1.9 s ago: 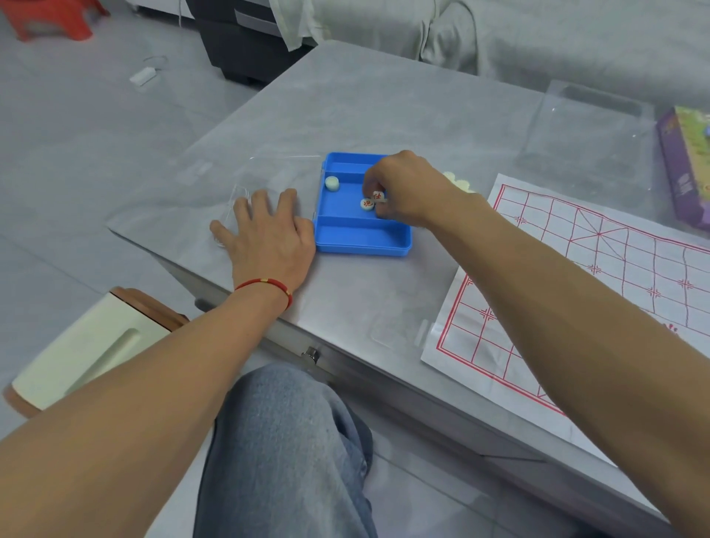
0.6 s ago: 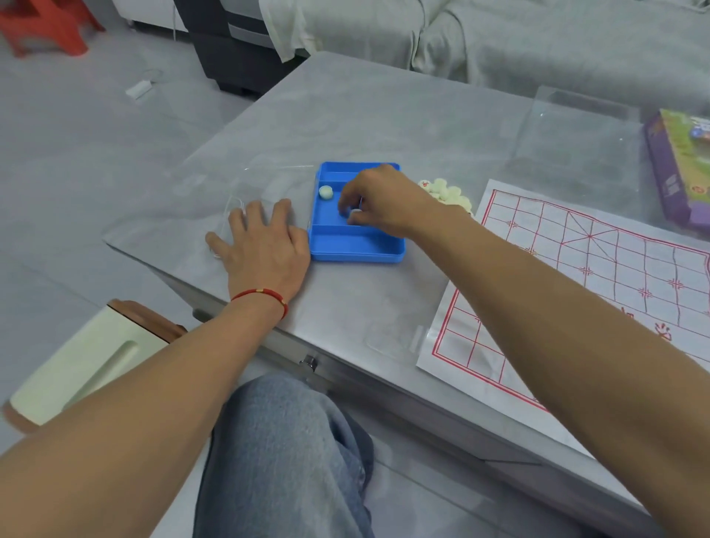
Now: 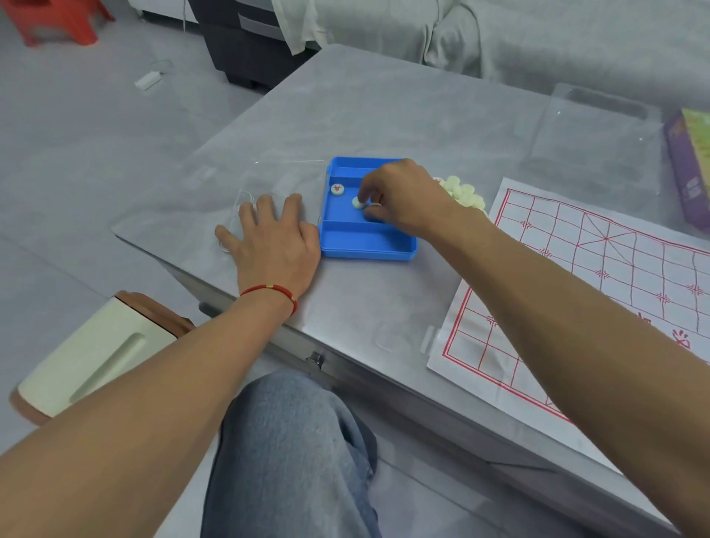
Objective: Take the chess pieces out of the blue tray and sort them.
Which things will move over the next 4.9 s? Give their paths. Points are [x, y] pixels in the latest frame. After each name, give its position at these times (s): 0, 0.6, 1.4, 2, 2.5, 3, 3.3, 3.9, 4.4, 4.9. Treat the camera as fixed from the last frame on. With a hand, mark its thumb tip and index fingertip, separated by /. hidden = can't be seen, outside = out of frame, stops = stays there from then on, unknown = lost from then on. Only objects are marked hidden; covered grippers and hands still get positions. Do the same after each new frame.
blue plastic tray with clear lid: [369, 210] [369, 210] [369, 210] [369, 210] [369, 210] [366, 225] [360, 217] [492, 96] [495, 101] [474, 103]
cream chess piece with red character: [358, 202] [414, 175] hidden hidden hidden hidden hidden hidden hidden hidden
cream round chess piece: [337, 189] [337, 189] [357, 199] [440, 184] hidden hidden hidden hidden hidden hidden
left hand: [296, 224]/[292, 204] [297, 224]/[293, 206] [296, 225]/[293, 204] [296, 224]/[293, 205] [302, 232]/[264, 195] [340, 179]/[322, 133] [376, 238]/[373, 210] [472, 102]/[459, 106] [460, 94]/[458, 87] [410, 221]/[425, 211]
right hand: [368, 207]/[363, 196] [420, 178]/[418, 171] [357, 204]/[357, 200] [454, 180]/[446, 179] [412, 260]/[411, 252] [419, 239]/[412, 237] [384, 229]/[385, 251] [606, 164]/[584, 161] [579, 248]/[567, 230] [565, 273]/[552, 249]

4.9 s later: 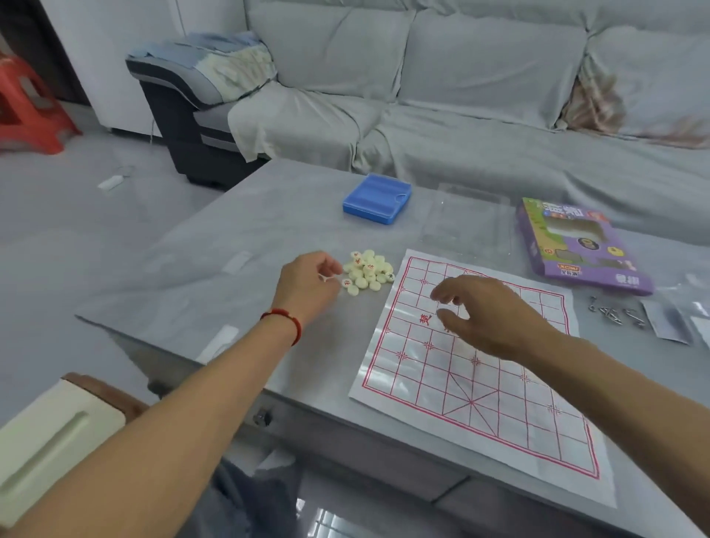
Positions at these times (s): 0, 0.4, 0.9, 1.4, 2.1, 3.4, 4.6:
cream chess piece with black character: hidden hidden hidden [343, 317] [319, 356] stops
left hand: [330, 282]/[341, 275] [354, 297]/[358, 282] [341, 289]/[346, 291] [326, 292]/[327, 293] [343, 282]/[342, 277] [306, 291]/[317, 285] [304, 286]/[317, 280]
right hand: [435, 309]/[428, 294] [368, 292]/[365, 275] [367, 288]/[362, 280] [337, 321]/[338, 309] [359, 284]/[362, 275] [333, 348]/[331, 344] [356, 290]/[356, 284]

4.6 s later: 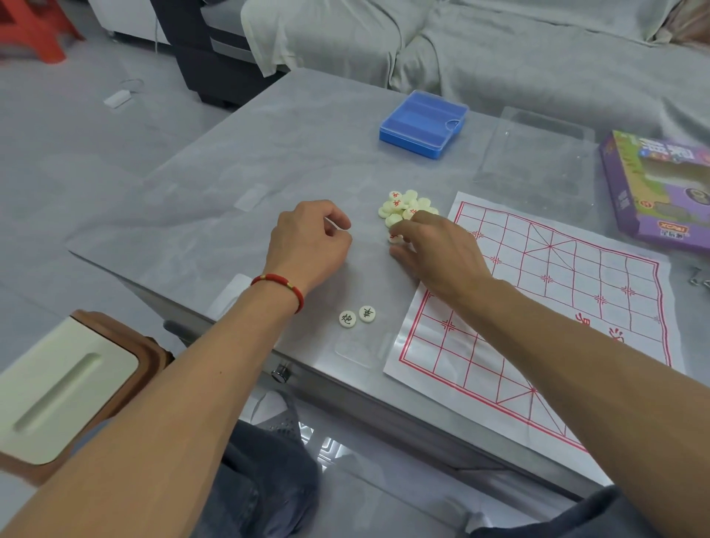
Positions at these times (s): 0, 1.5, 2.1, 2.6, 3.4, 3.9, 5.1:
cream chess piece with red character: hidden hidden [374, 248] [287, 253] [290, 251] [292, 250] hidden
cream chess piece with black character: hidden hidden hidden hidden hidden [414, 245] [384, 242]
left hand: [332, 233]/[349, 226] [280, 224]/[291, 226] [372, 246]/[368, 244] [288, 247]/[286, 247] [362, 219]/[365, 232] [288, 243]/[294, 241] [378, 241]/[375, 241]
right hand: [395, 241]/[395, 234] [400, 244]/[401, 243] [379, 241]/[377, 239] [419, 220]/[421, 208] [383, 222]/[380, 219] [435, 200]/[424, 196] [390, 233]/[384, 246]

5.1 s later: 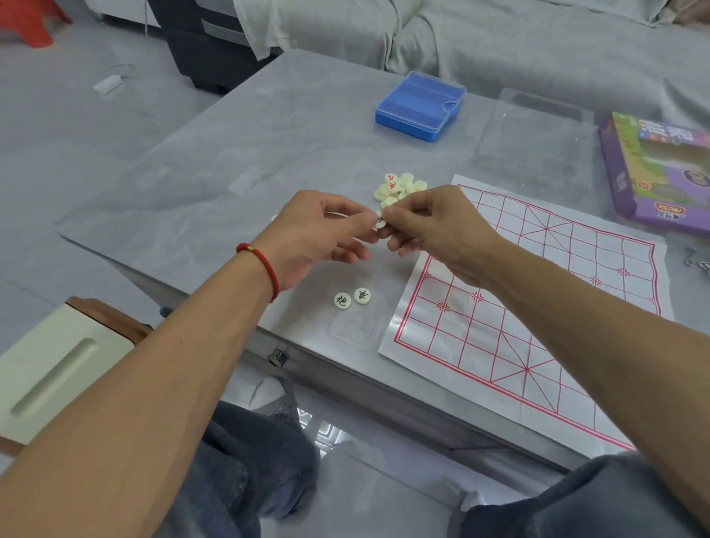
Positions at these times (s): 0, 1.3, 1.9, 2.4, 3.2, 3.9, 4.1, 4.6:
cream chess piece with black character: [379, 223] [350, 282] stops
cream chess piece with red character: hidden [381, 224] [299, 240] hidden hidden hidden hidden [298, 238]
cream chess piece with red character: hidden hidden [409, 209] [378, 216] [326, 226] [319, 225] stops
cream chess piece with red character: [392, 184] [392, 184] [392, 184] [392, 184] [392, 184] [364, 192] [355, 194] [281, 195]
left hand: [373, 222]/[370, 222] [372, 224]/[370, 219] [297, 234]/[298, 231] [340, 215]/[344, 214] [317, 219]/[329, 221] [320, 194]/[334, 190] [346, 190]/[348, 194] [270, 184]/[279, 183]
right hand: [385, 214]/[379, 227] [390, 217]/[389, 212] [417, 215]/[413, 201] [394, 237]/[394, 228] [413, 200]/[415, 186] [389, 180]/[398, 175] [357, 197]/[363, 186] [399, 175]/[393, 164]

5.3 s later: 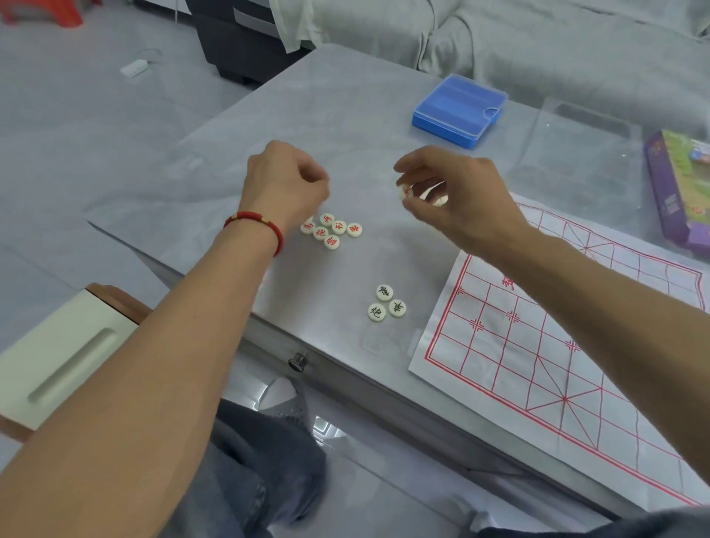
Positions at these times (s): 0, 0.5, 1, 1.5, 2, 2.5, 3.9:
cream chess piece with red character: [406, 191] [355, 219] [312, 243] hidden hidden hidden [315, 245]
cream chess piece with black character: hidden hidden hidden [425, 204] [361, 280] [365, 292] hidden
cream chess piece with black character: hidden hidden hidden hidden hidden [457, 218] [405, 288]
left hand: [319, 183]/[326, 183] [317, 207]/[315, 203] [305, 226]/[309, 224] [379, 211]/[380, 205] [362, 271]/[364, 273] [366, 273]/[367, 279] [407, 278]/[420, 282]
right hand: [409, 196]/[399, 173] [453, 207]/[439, 197] [437, 211]/[436, 208] [431, 201]/[427, 202] [484, 216]/[478, 214] [466, 222]/[466, 210] [473, 235]/[462, 215]

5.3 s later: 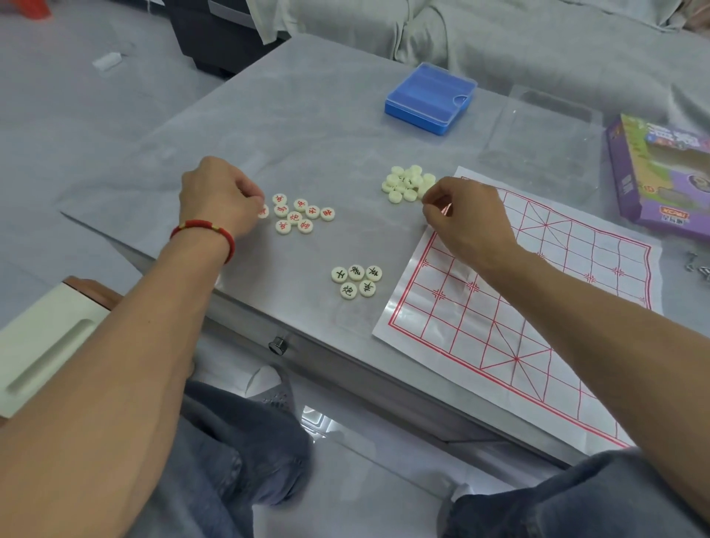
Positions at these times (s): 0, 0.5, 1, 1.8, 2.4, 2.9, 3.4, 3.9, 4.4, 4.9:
cream chess piece with red character: hidden hidden [380, 223] [270, 219] hidden hidden hidden hidden hidden hidden
cream chess piece with black character: hidden hidden hidden hidden [391, 212] [349, 236] [348, 263] stops
cream chess piece with black character: hidden hidden hidden hidden hidden hidden hidden hidden [369, 215] [332, 259]
left hand: [253, 199]/[258, 197] [261, 190]/[278, 178] [373, 223]/[368, 214] [266, 216]/[268, 210] [332, 210]/[343, 200] [348, 234]/[350, 233] [345, 243]/[350, 246] [351, 216]/[361, 215] [363, 217]/[363, 214] [329, 248]/[337, 250]
right hand: [429, 200]/[424, 196] [396, 223]/[398, 217] [388, 217]/[383, 214] [415, 206]/[409, 195] [401, 208]/[398, 204] [411, 188]/[409, 193] [424, 202]/[425, 187] [430, 190]/[435, 192] [386, 209]/[381, 218] [435, 206]/[423, 188]

